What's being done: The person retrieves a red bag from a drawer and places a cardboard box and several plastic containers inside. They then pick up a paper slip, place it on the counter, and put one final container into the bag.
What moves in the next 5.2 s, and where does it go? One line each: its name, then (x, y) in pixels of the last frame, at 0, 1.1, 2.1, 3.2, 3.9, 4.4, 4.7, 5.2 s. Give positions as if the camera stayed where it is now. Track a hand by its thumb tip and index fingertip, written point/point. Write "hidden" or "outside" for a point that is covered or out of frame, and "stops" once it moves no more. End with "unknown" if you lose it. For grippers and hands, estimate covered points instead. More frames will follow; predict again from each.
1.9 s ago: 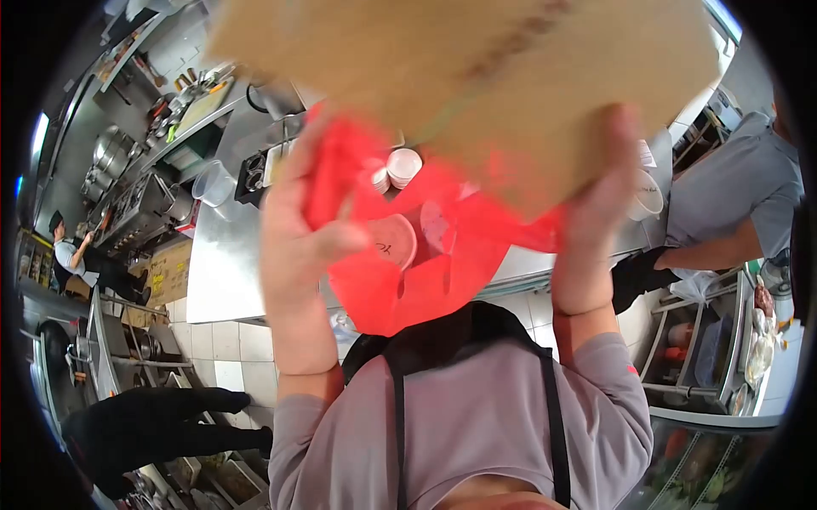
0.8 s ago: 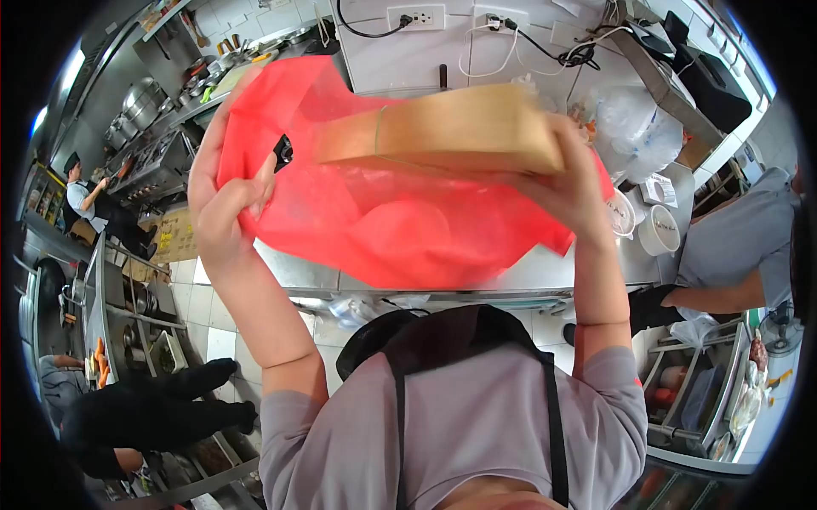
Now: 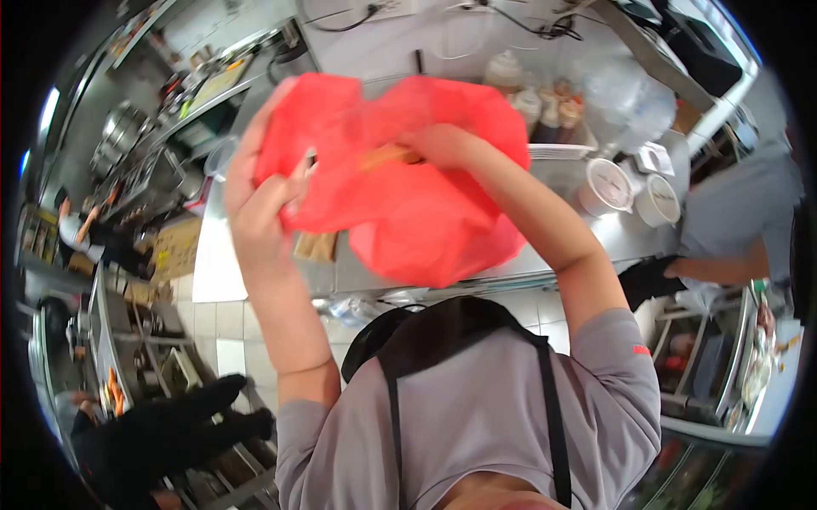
red bag: (396, 178) (350, 186) stops
brown paper package: (389, 157) (347, 178) (347, 178) (347, 178) (347, 178) hidden hidden hidden
white lidded tub of pale food: (657, 201) (660, 222) (538, 228) (548, 218) (537, 218) (536, 217) (536, 217) (543, 208)
left hand: (287, 177)/(289, 91) (522, 320)/(550, 304) (479, 245)/(480, 232) (529, 224)/(517, 221) (522, 212)/(510, 218) (521, 214)/(510, 219) (522, 214)/(509, 220) (526, 230)/(518, 248)
right hand: (415, 161)/(397, 142) (669, 237)/(663, 238) (560, 250)/(572, 243) (580, 204)/(560, 199) (565, 198)/(554, 206) (565, 191)/(562, 201) (566, 192)/(563, 202) (562, 176)/(560, 183)

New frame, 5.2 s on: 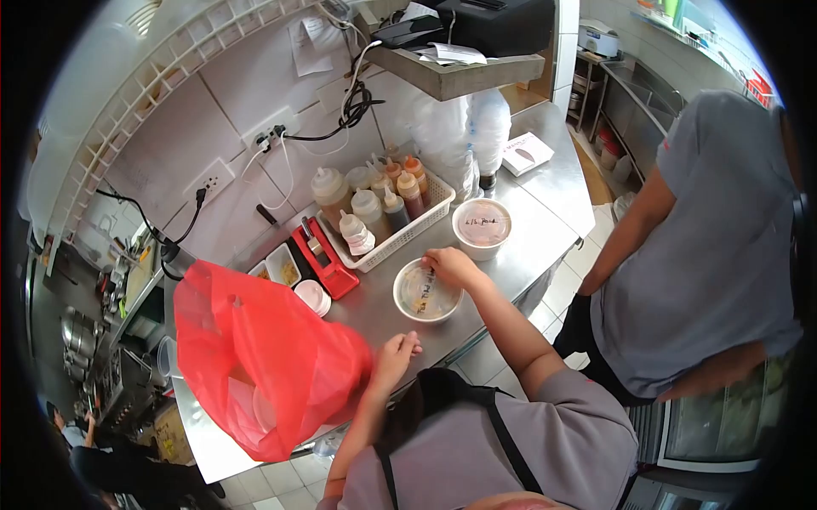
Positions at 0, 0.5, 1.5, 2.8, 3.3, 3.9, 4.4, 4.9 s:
red bag: (266, 357) (261, 354) (260, 373) (263, 367) (260, 364) (260, 372) stops
white lidded tub of pinkish food: (481, 226) (481, 226) (481, 226) (519, 210) (498, 223) stops
left hand: (412, 330)/(418, 345) (361, 336)/(340, 319) (349, 344)/(342, 347) (332, 342)/(311, 326) (312, 343)/(269, 342) (215, 419)/(180, 421) (282, 403)/(255, 394) (328, 298)/(332, 293)
right hand: (425, 255)/(430, 259) (352, 281)/(350, 271) (413, 266)/(398, 258) (538, 197)/(532, 184) (513, 203)/(510, 193) (305, 265)/(296, 256) (281, 407)/(259, 401) (324, 256)/(337, 255)

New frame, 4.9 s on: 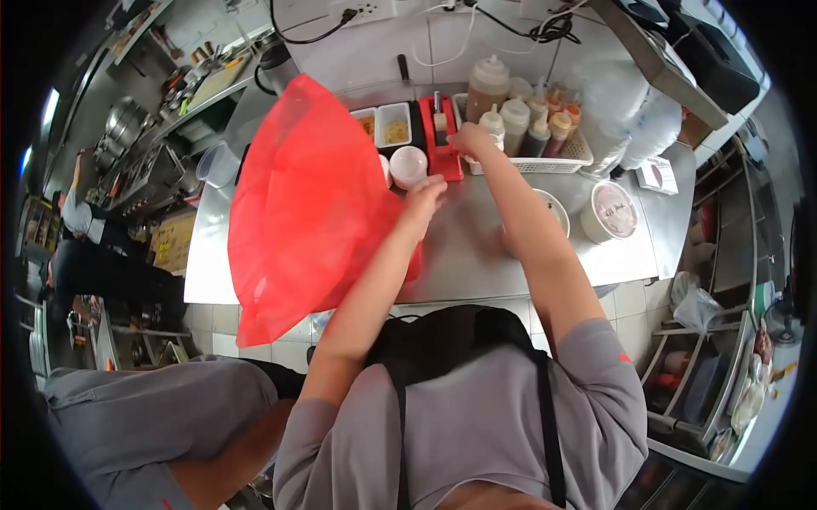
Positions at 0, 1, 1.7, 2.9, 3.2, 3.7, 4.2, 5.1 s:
white lidded tub of pale food: (546, 217) (546, 217) (546, 217) (553, 239) (551, 243) (555, 248) (550, 231) (559, 216)
left hand: (441, 175)/(444, 174) (454, 157)/(447, 166) (529, 160)/(526, 136) (531, 229)/(515, 217) (536, 238)/(519, 230) (536, 236)/(509, 232) (498, 189)/(512, 197) (469, 240)/(470, 220)
right hand: (447, 136)/(460, 143) (461, 292)/(467, 302) (572, 287)/(575, 303) (578, 243)/(560, 237) (575, 228)/(562, 226) (588, 222)/(597, 211) (571, 211)/(570, 214) (448, 133)/(454, 135)

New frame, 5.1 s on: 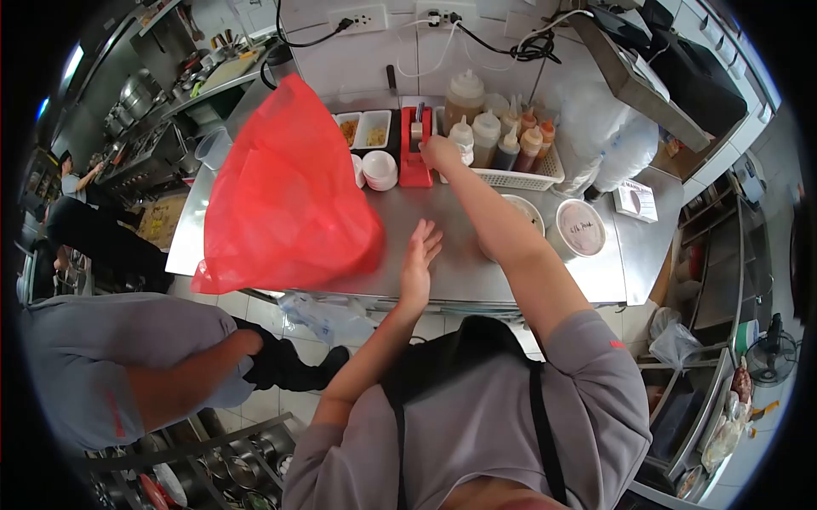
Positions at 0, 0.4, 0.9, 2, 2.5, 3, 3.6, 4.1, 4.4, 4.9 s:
red bag: (287, 198) (287, 198) (287, 198) (287, 198) (287, 198) (287, 198) (287, 198) (287, 198) (287, 198) (307, 194)
white lidded tub of pale food: (521, 219) (521, 219) (521, 219) (521, 219) (521, 219) (517, 227) (505, 256) (483, 232) (501, 214) (539, 183)
left hand: (415, 235)/(423, 219) (375, 221)/(382, 211) (419, 162)/(406, 169) (508, 162)/(491, 139) (463, 214)/(445, 200) (481, 201)/(484, 205) (473, 251)/(458, 230) (423, 255)/(438, 244) (285, 209)/(258, 193) (398, 182)/(380, 197)
right hand: (420, 140)/(427, 143) (408, 168)/(411, 182) (404, 288)/(411, 295) (559, 261)/(563, 278) (526, 242)/(533, 250) (537, 221)/(526, 238) (516, 243)/(506, 236) (491, 229)/(488, 223) (533, 208)/(496, 202) (586, 183)/(548, 168)

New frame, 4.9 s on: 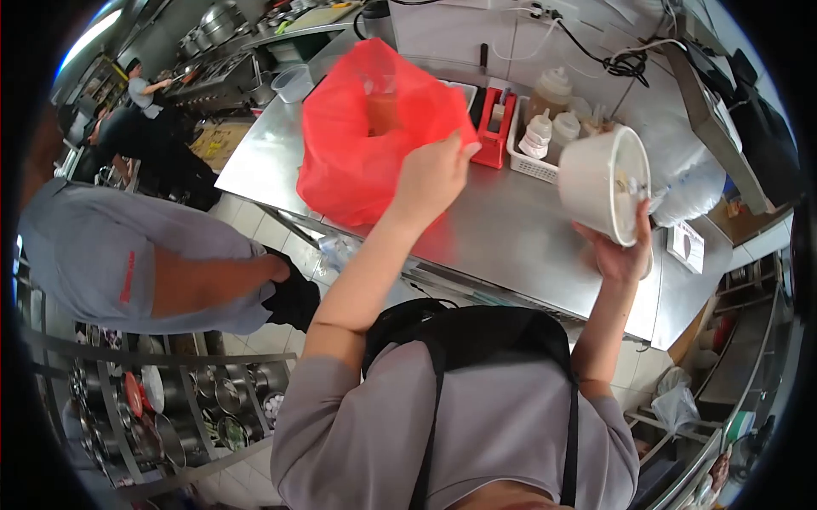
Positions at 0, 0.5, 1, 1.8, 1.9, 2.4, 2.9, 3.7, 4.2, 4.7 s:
red bag: (380, 140) (465, 147) (499, 174) (486, 178) (481, 173) (496, 178) (514, 171) (481, 172) stops
white lidded tub of pale food: (609, 185) (668, 233) (656, 154) (467, 174) (472, 164) (511, 164) (511, 164) hidden hidden hidden
left hand: (477, 145)/(455, 154) (597, 182)/(585, 177) (553, 253)/(558, 230) (459, 208)/(452, 103) (466, 181)/(449, 74) (443, 141)/(422, 122) (543, 185)/(548, 171) (663, 279)/(668, 264) (631, 276)/(630, 261) (636, 287)/(636, 276)
right hand: (650, 201)/(618, 178) (698, 253)/(679, 223) (702, 156)/(663, 128) (480, 148)/(472, 154) (487, 161)/(498, 175) (603, 245)/(615, 234) (718, 241)/(722, 242) unknown

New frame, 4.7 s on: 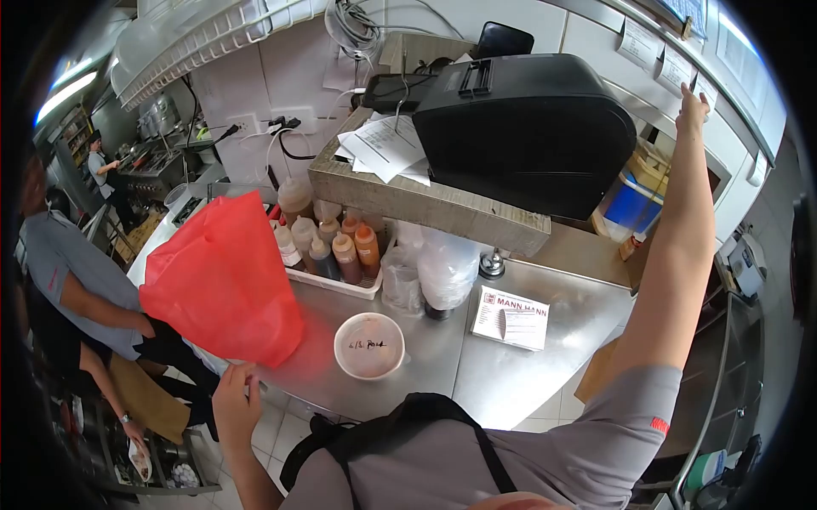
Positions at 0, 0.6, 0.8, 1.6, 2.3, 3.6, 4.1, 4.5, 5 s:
white lidded tub of pinkish food: (369, 346) (369, 346) (370, 345) (421, 336) stops
white paper order slip: (703, 92) (715, 205) (566, 303) (333, 364) (328, 362) (335, 361) (335, 362) (330, 357) (330, 357)
left hand: (255, 376)/(253, 366) (276, 372)/(275, 364) (342, 365)/(338, 345) (334, 379)/(324, 353) stops
right hand: (678, 79)/(701, 97) (730, 225)/(730, 227) (560, 330)/(564, 322) (354, 369)/(348, 362) (345, 356)/(343, 357) (359, 359)/(359, 365) (357, 360)/(359, 366) (332, 365)/(333, 362) (332, 373)/(331, 371)

